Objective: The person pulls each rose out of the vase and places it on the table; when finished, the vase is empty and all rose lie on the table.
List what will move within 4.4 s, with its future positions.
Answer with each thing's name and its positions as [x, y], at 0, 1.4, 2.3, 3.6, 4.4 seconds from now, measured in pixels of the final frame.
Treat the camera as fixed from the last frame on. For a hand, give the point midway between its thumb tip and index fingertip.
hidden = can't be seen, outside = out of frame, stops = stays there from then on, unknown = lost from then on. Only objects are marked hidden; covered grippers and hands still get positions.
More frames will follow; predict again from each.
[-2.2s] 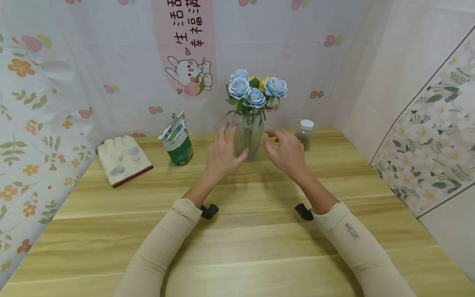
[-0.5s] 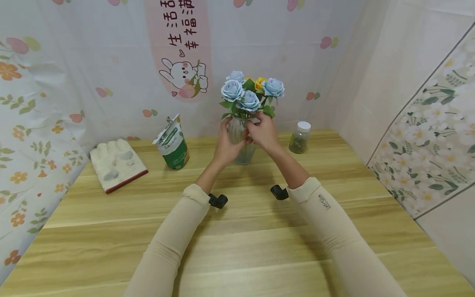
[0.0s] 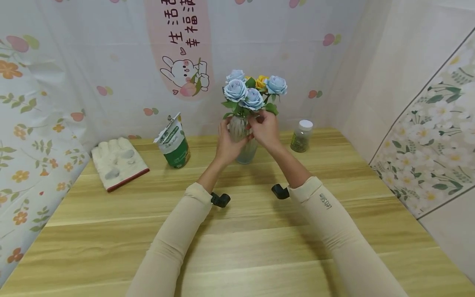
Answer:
light blue rose: [253, 100] [258, 93] [265, 89] [290, 90] [335, 77]
right hand: [251, 114] [256, 110] [258, 111] [269, 104] [285, 98]

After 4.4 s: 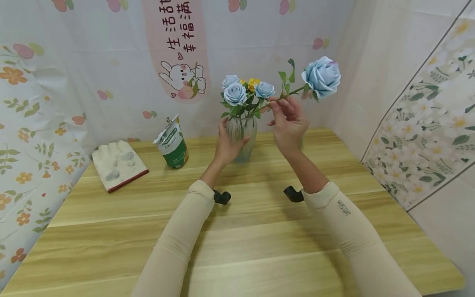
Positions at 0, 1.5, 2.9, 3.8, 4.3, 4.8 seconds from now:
light blue rose: [321, 78] [311, 104] [302, 143] [301, 149] [297, 153] [293, 154]
right hand: [277, 99] [304, 146] [317, 173] [319, 173] [319, 176] [322, 173]

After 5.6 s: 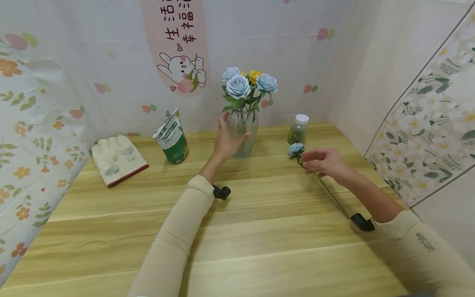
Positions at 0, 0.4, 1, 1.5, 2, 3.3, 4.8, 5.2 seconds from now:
light blue rose: [238, 87] [238, 87] [238, 87] [238, 87] [238, 87] [238, 89] [247, 98] [261, 87]
right hand: [306, 159] [294, 152] [267, 139] [247, 127] [244, 112] [244, 108] [250, 106] [250, 103]

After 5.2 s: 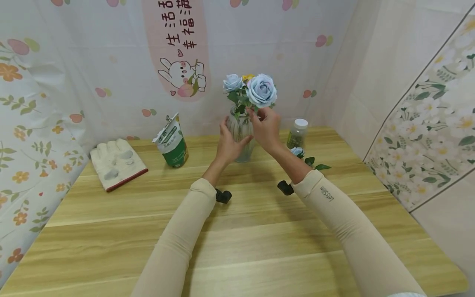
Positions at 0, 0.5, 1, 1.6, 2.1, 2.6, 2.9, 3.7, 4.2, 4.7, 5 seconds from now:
light blue rose: [261, 92] [267, 90] [299, 66] [334, 58] [334, 71] [319, 88] [304, 101] [286, 137] [285, 143] [281, 153] [279, 154]
right hand: [250, 107] [252, 106] [259, 99] [277, 108] [291, 125] [301, 140] [302, 149] [300, 172] [299, 175] [297, 179] [295, 181]

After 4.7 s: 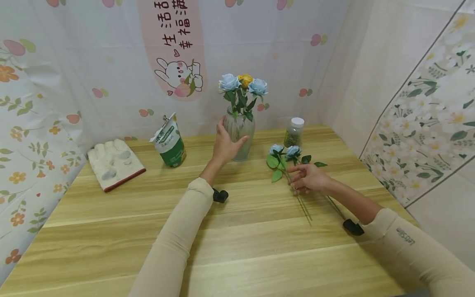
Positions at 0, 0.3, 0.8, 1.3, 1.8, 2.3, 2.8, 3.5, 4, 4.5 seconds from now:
right hand: [293, 177] [292, 179] [292, 179] [295, 180] [301, 178] [297, 179] [297, 176] [271, 153] [259, 122] [254, 108]

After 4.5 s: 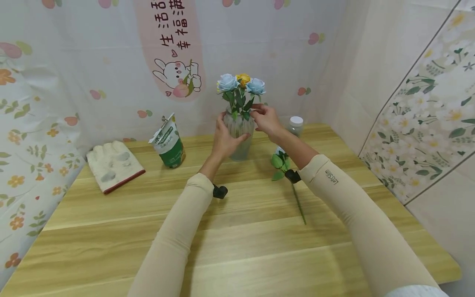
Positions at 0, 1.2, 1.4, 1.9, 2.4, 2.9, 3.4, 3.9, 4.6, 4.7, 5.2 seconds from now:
light blue rose: [255, 87] [262, 84] [266, 85] [263, 90] [270, 86] [269, 91] [279, 88] [293, 89] [301, 89] [303, 90] [306, 84]
right hand: [253, 108] [255, 99] [256, 98] [248, 109] [251, 106] [248, 110] [248, 108] [254, 105] [256, 105] stops

